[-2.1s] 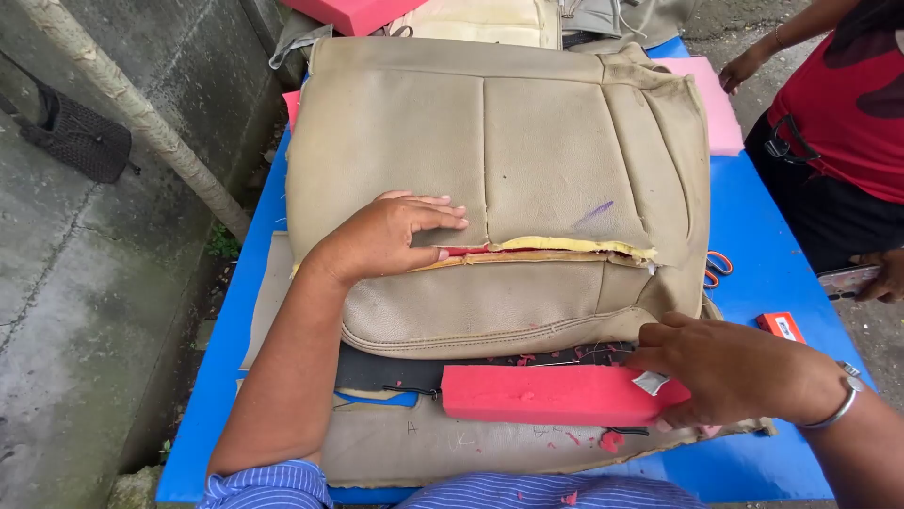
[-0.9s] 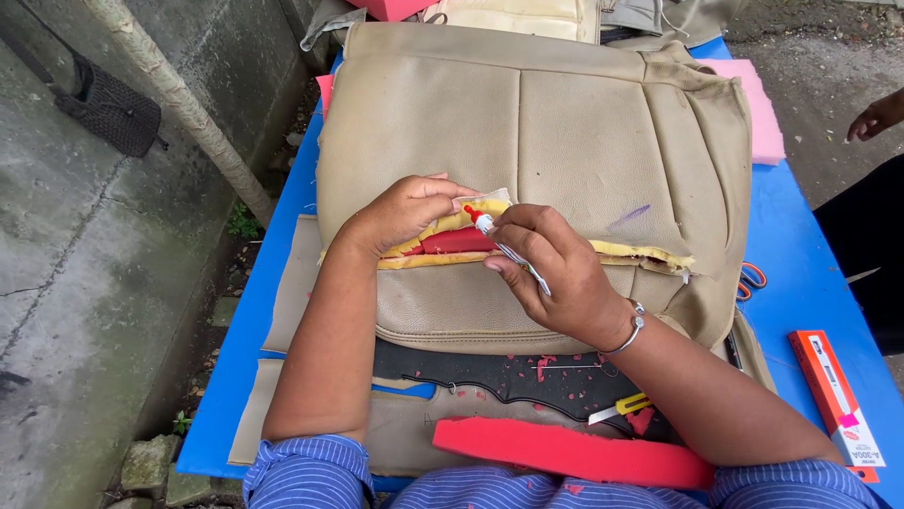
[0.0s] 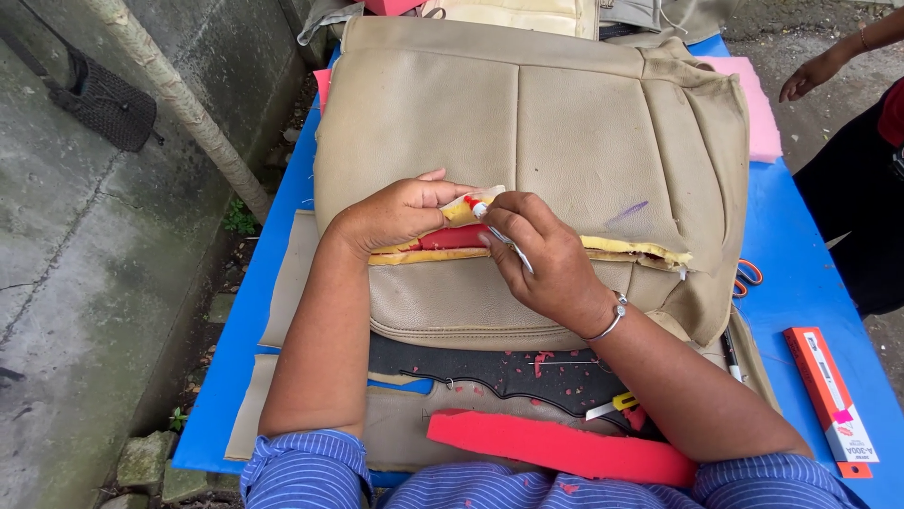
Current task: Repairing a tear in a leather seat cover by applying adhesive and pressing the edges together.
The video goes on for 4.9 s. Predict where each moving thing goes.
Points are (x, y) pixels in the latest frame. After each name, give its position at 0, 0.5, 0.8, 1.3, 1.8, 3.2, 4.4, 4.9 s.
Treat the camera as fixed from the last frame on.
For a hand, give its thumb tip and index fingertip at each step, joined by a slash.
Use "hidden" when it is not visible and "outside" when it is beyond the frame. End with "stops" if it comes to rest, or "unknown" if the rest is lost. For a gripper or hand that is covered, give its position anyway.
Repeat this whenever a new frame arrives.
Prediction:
glue tube with red nozzle: (501, 230) (521, 225) (500, 237) (498, 238) (495, 236) (483, 234) (522, 212) (542, 205)
left hand: (445, 224)/(479, 209) (443, 224)/(475, 209) (455, 224)/(482, 212) (451, 221)/(471, 217) (457, 221)/(481, 217) (436, 213)/(445, 210) stops
right hand: (481, 233)/(478, 218) (504, 223)/(502, 210) (483, 240)/(480, 228) (484, 236)/(480, 224) (478, 238)/(475, 225) (464, 231)/(463, 219) (505, 204)/(506, 197) (523, 194)/(523, 190)

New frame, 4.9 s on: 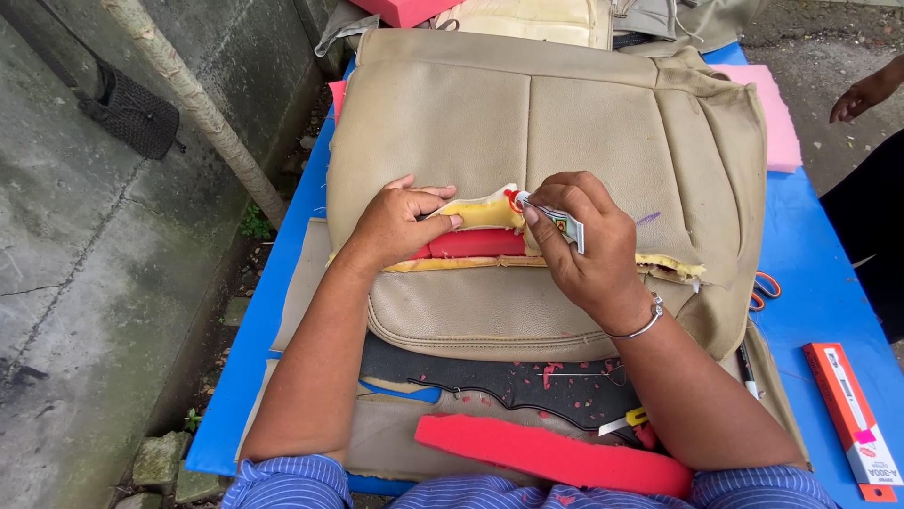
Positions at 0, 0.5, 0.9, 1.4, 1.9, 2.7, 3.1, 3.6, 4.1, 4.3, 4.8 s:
glue tube with red nozzle: (549, 218) (547, 215) (518, 242) (522, 236) (531, 226) (522, 232) (544, 233) (516, 247) (498, 249) (488, 251) (509, 236)
left hand: (457, 222)/(458, 218) (457, 223)/(454, 222) (458, 225)/(457, 222) (476, 222)/(480, 214) (473, 223)/(480, 215) (473, 224)/(480, 212) (471, 221)/(479, 210) (467, 223)/(475, 212) (464, 226)/(474, 210) (465, 228)/(475, 217) (463, 231)/(467, 225)
right hand: (530, 207)/(530, 203) (529, 204)/(531, 201) (501, 237)/(502, 231) (499, 228)/(500, 223) (513, 217)/(513, 213) (499, 225)/(500, 220) (524, 227)/(525, 219) (494, 240)/(495, 232) (481, 246)/(478, 236) (469, 253)/(466, 242) (492, 232)/(491, 223)

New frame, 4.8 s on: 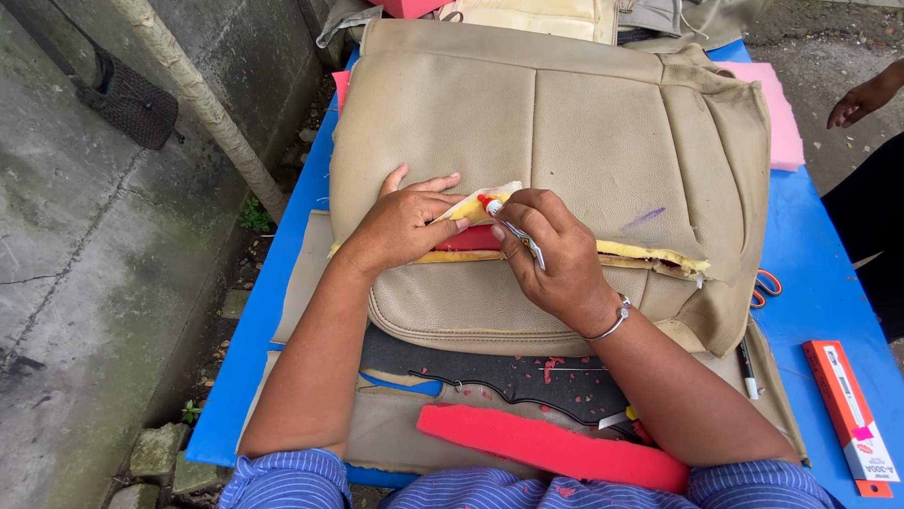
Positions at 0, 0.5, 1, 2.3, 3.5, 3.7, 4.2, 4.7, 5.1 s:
glue tube with red nozzle: (514, 229) (510, 233) (513, 226) (484, 236) (505, 222) (501, 226) (515, 213) (530, 212) (522, 216)
left hand: (467, 224)/(471, 218) (467, 223)/(471, 219) (432, 228)/(446, 212) (431, 214)/(435, 214) (462, 214)/(462, 202) stops
right hand: (497, 225)/(497, 215) (491, 229)/(490, 219) (497, 222)/(495, 215) (465, 232)/(464, 225) (488, 213)/(486, 208) (479, 221)/(477, 214) (498, 205)/(498, 202) (511, 199)/(511, 197) (503, 204)/(501, 201)

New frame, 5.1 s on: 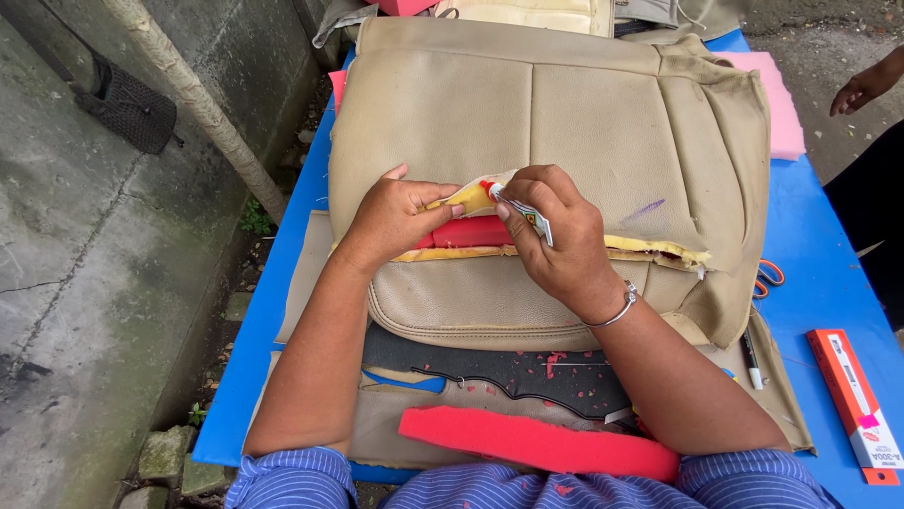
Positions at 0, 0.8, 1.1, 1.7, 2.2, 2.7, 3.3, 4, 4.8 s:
glue tube with red nozzle: (521, 211) (499, 226) (476, 237) (547, 223) (518, 228) (521, 230) (528, 227) (533, 231) (538, 249)
left hand: (459, 212)/(463, 194) (438, 235)/(446, 184) (439, 218)/(446, 207) (436, 226)/(449, 208) (450, 250)/(446, 229) (459, 279)/(455, 252) (476, 290)/(456, 258) (472, 252)/(462, 233) (462, 251)/(463, 260)
right hand: (502, 200)/(501, 197) (478, 221)/(477, 212) (460, 234)/(457, 223) (512, 204)/(513, 214) (502, 232)/(487, 221) (503, 235)/(484, 227) (503, 232)/(487, 226) (511, 242)/(491, 230) (497, 237)/(494, 244)

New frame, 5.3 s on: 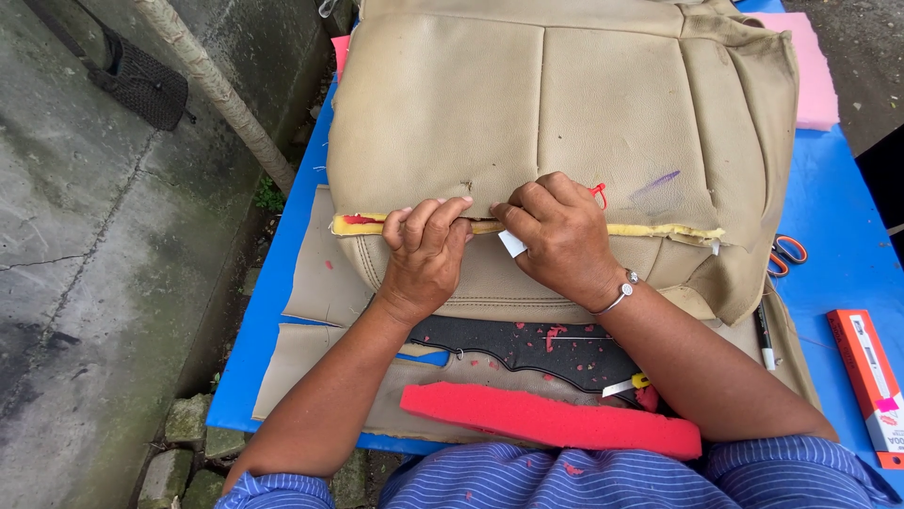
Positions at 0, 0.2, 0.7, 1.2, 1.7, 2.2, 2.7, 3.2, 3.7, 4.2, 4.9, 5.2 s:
glue tube with red nozzle: (545, 222) (546, 224) (544, 226) (537, 221) (538, 224) (539, 225) (520, 223) (489, 224) (473, 217) (452, 224) (432, 228) (429, 227)
left hand: (469, 227)/(465, 229) (469, 225)/(464, 225) (465, 219)/(462, 215) (460, 222)/(466, 220) (462, 220)/(467, 221) (435, 225)/(429, 206) (433, 217)/(423, 222) (406, 232)/(398, 214) (405, 214)/(400, 217) (369, 236)/(320, 205) (371, 221)/(350, 191) (375, 211)/(348, 187)
right hand: (503, 208)/(500, 214) (503, 211)/(502, 219) (511, 233)/(497, 228) (504, 219)/(498, 222) (499, 222)/(493, 227) (500, 223)/(488, 224) (484, 225)/(472, 213) (447, 230)/(450, 230) (437, 226)/(423, 203) (421, 229)/(406, 214) (399, 230)/(398, 228) (393, 231)/(394, 229)

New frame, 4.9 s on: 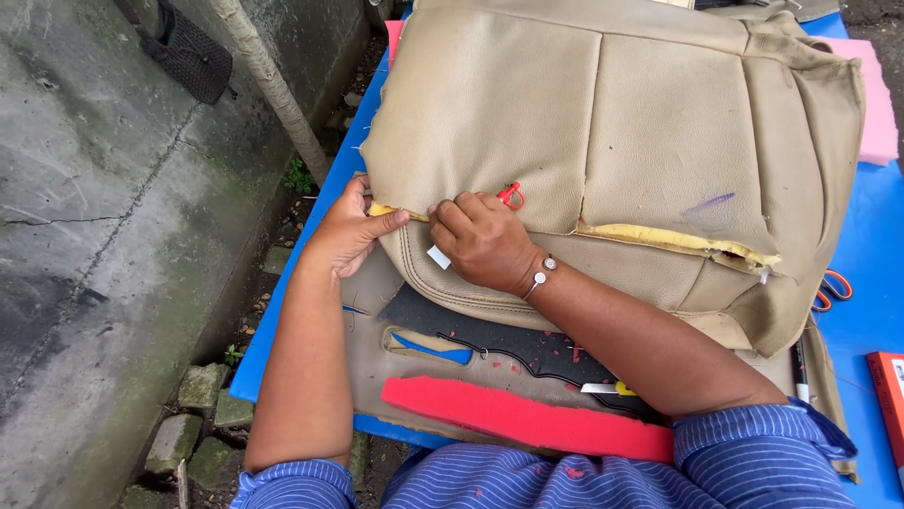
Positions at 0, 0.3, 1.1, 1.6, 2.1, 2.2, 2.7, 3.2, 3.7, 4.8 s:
beige leather seat cover: (600, 167) (598, 166) (600, 165) (605, 162) (611, 163) (616, 162) (624, 158) (623, 154) (622, 157) (609, 156)
glue tube with red nozzle: (473, 226) (469, 225) (514, 245) (700, 243) (711, 244) (715, 244) (719, 251) (760, 241) (750, 248) (731, 248)
left hand: (409, 213)/(389, 180) (415, 203)/(388, 176) (421, 204)/(451, 169) (528, 231)/(535, 224) (578, 254)/(571, 238) (591, 257)/(583, 242) (611, 236)/(601, 219) (601, 236)/(600, 233) (614, 250)/(606, 237) (618, 241)/(621, 224)
right hand: (440, 225)/(438, 223) (433, 225)/(433, 223) (480, 244)/(467, 225) (676, 238)/(645, 213) (661, 220)/(657, 213) (662, 218)/(656, 219) (662, 228)/(657, 237) (711, 220)/(688, 228) (695, 228)/(689, 243) (707, 250)/(677, 247)

